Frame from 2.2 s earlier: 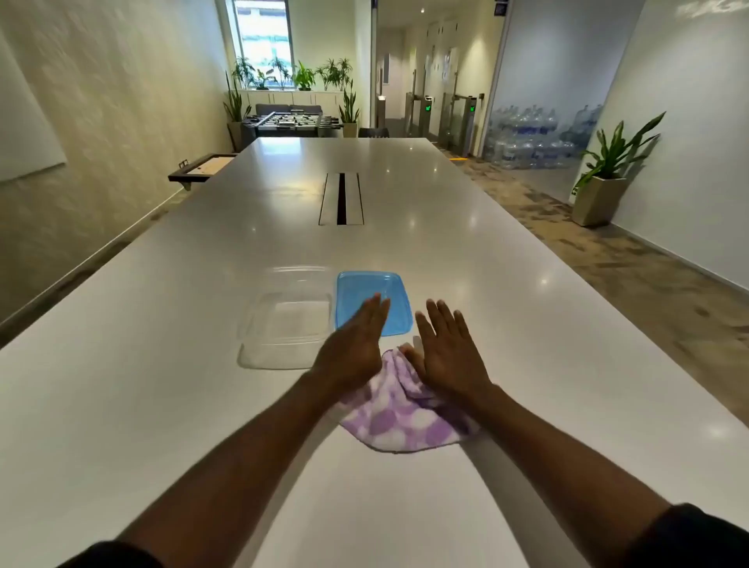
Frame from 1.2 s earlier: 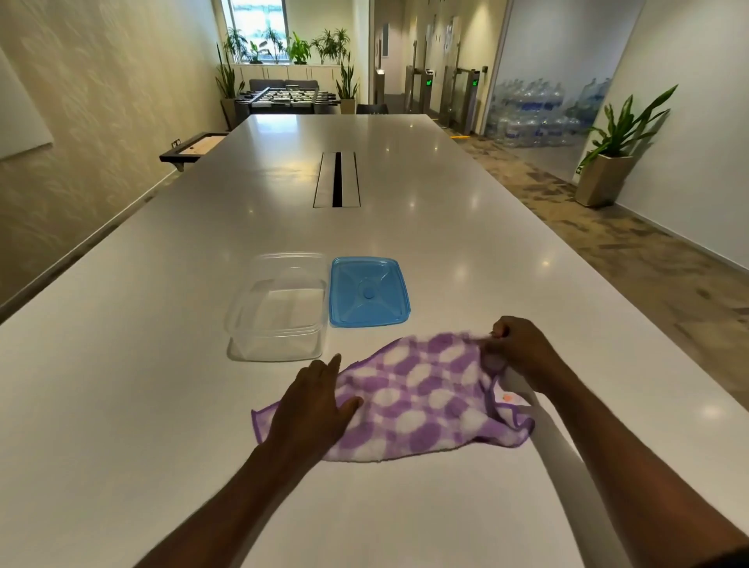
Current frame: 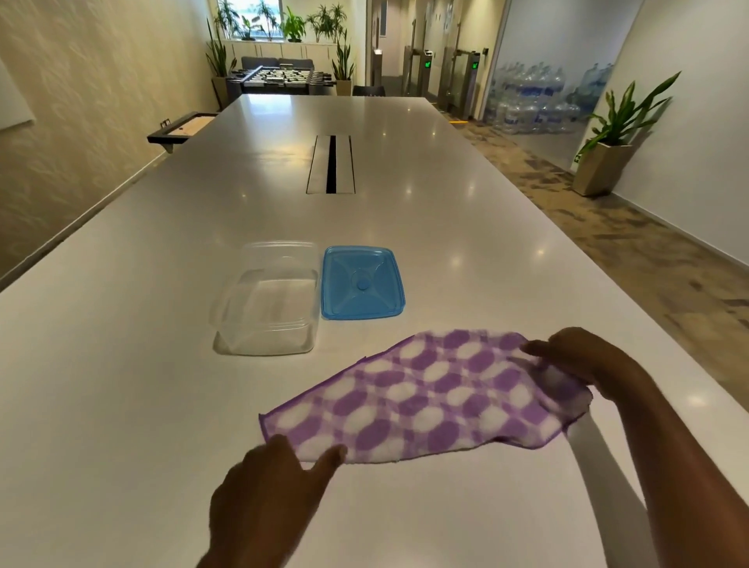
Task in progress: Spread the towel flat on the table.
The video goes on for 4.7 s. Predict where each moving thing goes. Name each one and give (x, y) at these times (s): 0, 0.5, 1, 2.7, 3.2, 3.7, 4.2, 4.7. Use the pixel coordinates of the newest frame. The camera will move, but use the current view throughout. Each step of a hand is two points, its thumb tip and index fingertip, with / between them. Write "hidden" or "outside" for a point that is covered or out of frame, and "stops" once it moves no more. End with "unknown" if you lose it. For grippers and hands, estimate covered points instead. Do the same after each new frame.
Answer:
purple and white patterned towel: (427, 395) (409, 391) (378, 386) hidden hidden (491, 294) (427, 406) (427, 412)
left hand: (344, 441)/(299, 455) (329, 433)/(329, 445) (457, 403)/(429, 360) (230, 359)/(244, 346) unknown
right hand: (517, 347)/(541, 366) (503, 351)/(487, 362) (476, 347)/(449, 363) unknown

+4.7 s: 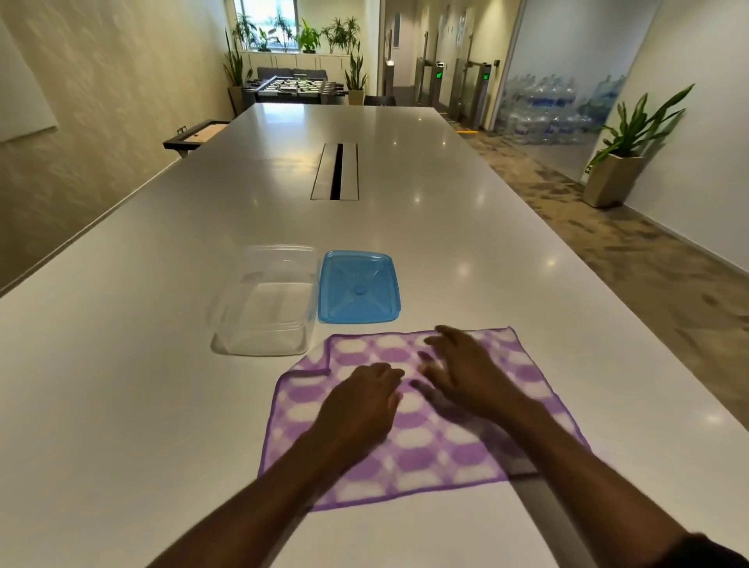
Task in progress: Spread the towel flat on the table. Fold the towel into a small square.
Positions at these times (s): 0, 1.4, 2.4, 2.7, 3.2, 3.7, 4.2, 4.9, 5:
purple and white patterned towel: (412, 416) (412, 416) (420, 414) (423, 389) (434, 364) (428, 369) (428, 369) (436, 370) (436, 370)
left hand: (404, 386)/(405, 363) (387, 375)/(364, 342) (301, 498)/(292, 505) (293, 429)/(295, 423) (311, 338)/(310, 343) (413, 354)/(417, 333) (399, 383)/(375, 342) (382, 372)/(351, 342) (366, 360)/(348, 340)
right hand: (420, 366)/(427, 339) (441, 386)/(445, 340) (569, 497)/(561, 486) (580, 441)/(580, 438) (528, 312)/(519, 310) (430, 349)/(430, 326) (512, 354)/(522, 326) (534, 355)/(550, 368) (524, 336)/(531, 341)

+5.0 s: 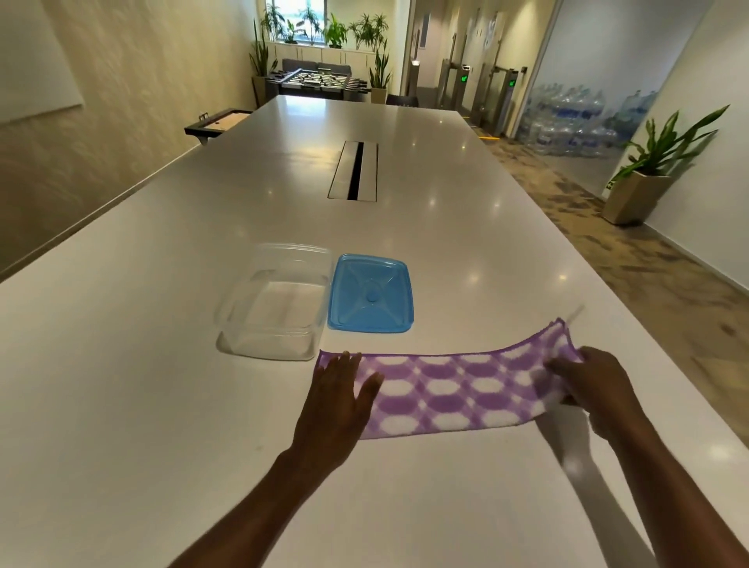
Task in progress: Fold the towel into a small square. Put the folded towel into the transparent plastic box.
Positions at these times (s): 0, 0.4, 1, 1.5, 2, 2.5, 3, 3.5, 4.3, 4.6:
purple and white patterned towel: (448, 391) (419, 379) (398, 391) (402, 392) (385, 385) (359, 376) (361, 391) (360, 391) (290, 258) (286, 276)
left hand: (376, 376)/(357, 351) (343, 362)/(351, 347) (408, 387)/(391, 347) (392, 384)/(379, 342) (378, 392)/(362, 346) (347, 389)/(342, 345) (380, 415)/(370, 349) (359, 400)/(322, 367) (279, 251)/(269, 255) (270, 270)/(253, 261)
right hand: (544, 363)/(551, 369) (358, 379)/(365, 377) (409, 382)/(414, 350) (450, 383)/(480, 401) (415, 370)/(417, 351) (363, 438)/(336, 392) (350, 396)/(352, 354) (373, 386)/(397, 402) (308, 254)/(312, 270) (301, 293)/(310, 268)

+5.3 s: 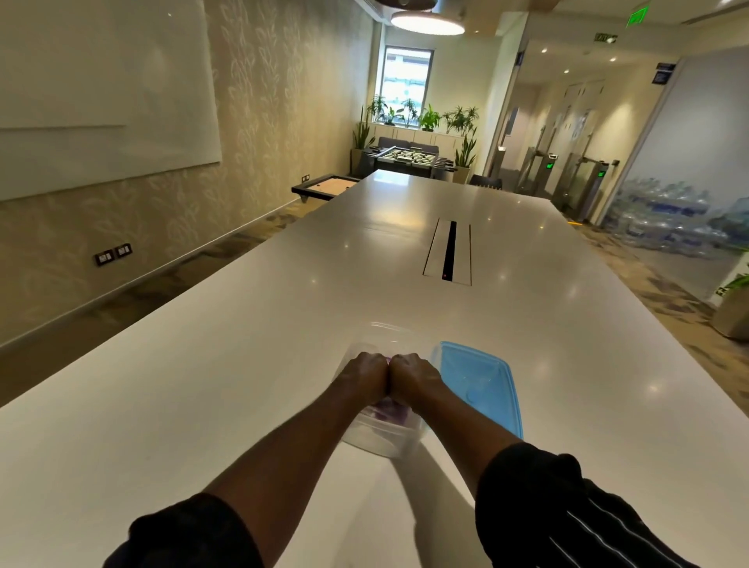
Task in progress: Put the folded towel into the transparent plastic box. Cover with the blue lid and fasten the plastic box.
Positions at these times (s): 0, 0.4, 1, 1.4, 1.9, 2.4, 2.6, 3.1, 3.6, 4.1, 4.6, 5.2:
purple and white patterned towel: (389, 408) (405, 397) (380, 390) stops
blue plastic lid: (477, 386) (477, 386) (494, 415) (505, 438) (514, 416) (526, 351) (473, 351) (397, 353) (386, 371) stops
left hand: (386, 380)/(386, 374) (391, 364)/(392, 353) (501, 456)/(462, 413) (530, 499)/(473, 431) (478, 488)/(484, 444) (511, 410)/(510, 398) (485, 410)/(478, 393) (340, 358)/(335, 393) (332, 371)/(323, 408) (338, 363)/(340, 377) (361, 325)/(357, 344) (362, 316)/(357, 328)
right hand: (391, 382)/(391, 381) (465, 362)/(471, 363) (548, 459)/(553, 463) (553, 499)/(555, 497) (565, 486)/(555, 460) (587, 419)/(554, 415) (493, 396)/(477, 382) (416, 374)/(437, 354) (406, 379)/(423, 370) (423, 379)/(434, 368) (419, 382)/(413, 370) (421, 381)/(412, 368)

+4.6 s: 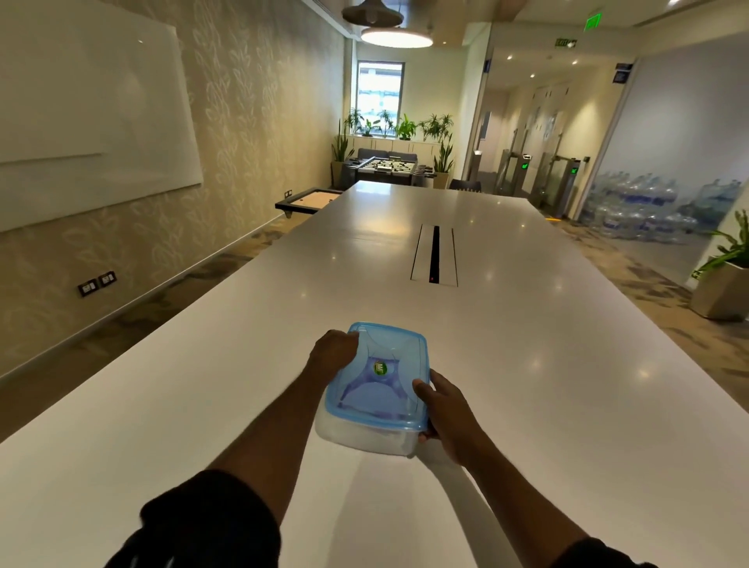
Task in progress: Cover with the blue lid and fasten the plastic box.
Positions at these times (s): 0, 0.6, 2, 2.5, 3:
left hand: (354, 330)/(352, 350) (355, 322)/(351, 334) (361, 317)/(355, 334) (358, 321)/(354, 335) (372, 338)/(349, 329)
right hand: (414, 379)/(407, 369) (416, 379)/(407, 367) (422, 328)/(415, 347) (424, 325)/(419, 347) (418, 362)/(414, 370)

